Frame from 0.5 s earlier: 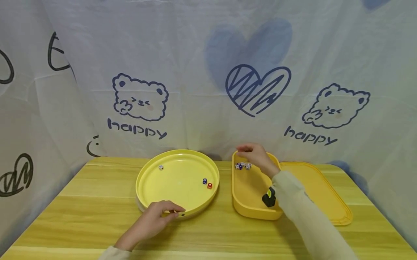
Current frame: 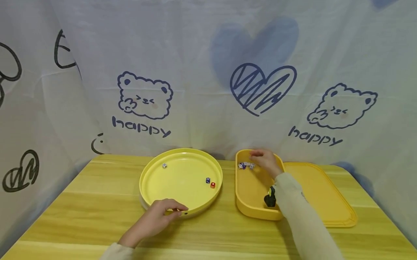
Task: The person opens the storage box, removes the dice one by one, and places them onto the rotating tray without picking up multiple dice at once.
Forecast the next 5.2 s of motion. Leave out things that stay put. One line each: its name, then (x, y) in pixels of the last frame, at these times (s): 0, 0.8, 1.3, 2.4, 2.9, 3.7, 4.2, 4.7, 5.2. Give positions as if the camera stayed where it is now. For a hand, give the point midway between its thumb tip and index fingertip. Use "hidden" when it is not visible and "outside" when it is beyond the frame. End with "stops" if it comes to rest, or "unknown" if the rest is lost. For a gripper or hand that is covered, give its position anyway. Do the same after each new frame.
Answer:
white die: (251, 167) (250, 168) (250, 168) (241, 154) (228, 167) (212, 181) (204, 189) (202, 191) (203, 200)
right hand: (247, 155) (247, 166) (247, 167) (238, 154) (226, 166) (210, 178) (203, 188) stops

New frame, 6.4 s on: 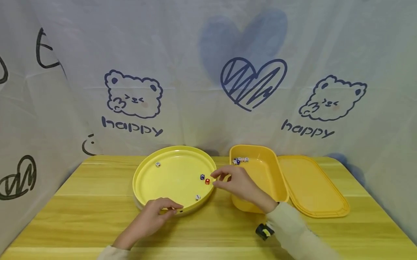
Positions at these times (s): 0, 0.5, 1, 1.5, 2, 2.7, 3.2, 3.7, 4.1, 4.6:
white die: (247, 160) (247, 160) (247, 160) (247, 160) (245, 161) (244, 158) (239, 146) (226, 151) (222, 162) (214, 173)
right hand: (211, 177) (230, 152) (235, 145) (245, 153) (241, 160) (240, 159) (235, 145) (222, 151) (218, 161) (210, 173)

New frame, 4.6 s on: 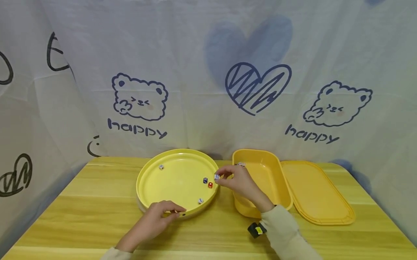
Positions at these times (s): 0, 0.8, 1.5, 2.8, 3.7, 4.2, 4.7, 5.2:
white die: (217, 176) (205, 191) (202, 191) stops
right hand: (214, 176) (204, 189) (201, 189) (228, 150) (242, 151) (241, 163) (240, 164) (240, 157)

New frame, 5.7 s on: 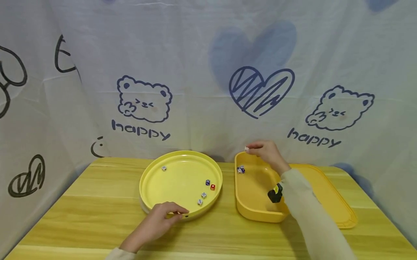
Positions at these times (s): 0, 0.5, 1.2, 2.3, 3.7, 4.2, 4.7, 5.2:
white die: (247, 148) (241, 156) (223, 181) (202, 191) stops
right hand: (243, 148) (238, 155) (220, 178) (200, 188) (218, 173) (234, 157) (238, 158) (241, 166)

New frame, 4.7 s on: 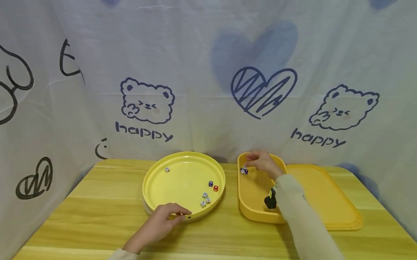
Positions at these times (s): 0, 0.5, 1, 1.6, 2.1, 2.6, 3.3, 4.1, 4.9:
blue die: (246, 172) (246, 172) (245, 170) (246, 170) (246, 171) (243, 158) (233, 163) (225, 184) (213, 190)
right hand: (241, 159) (244, 167) (242, 170) (243, 171) (243, 171) (239, 159) (229, 163) (219, 183) (205, 188)

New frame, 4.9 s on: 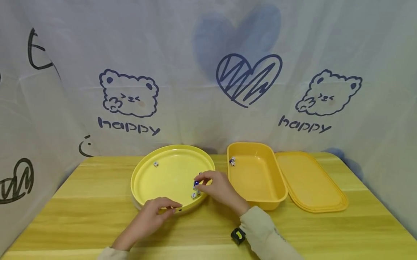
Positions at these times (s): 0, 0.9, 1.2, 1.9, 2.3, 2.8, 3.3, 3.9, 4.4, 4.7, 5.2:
white die: (233, 159) (233, 159) (233, 159) (233, 159) (233, 159) (233, 159) (233, 159) (232, 159) (234, 152) (235, 148) (225, 152)
right hand: (195, 181) (196, 180) (196, 180) (206, 156) (221, 146) (232, 152) (231, 157) (230, 158) (231, 152) (231, 147) (223, 151)

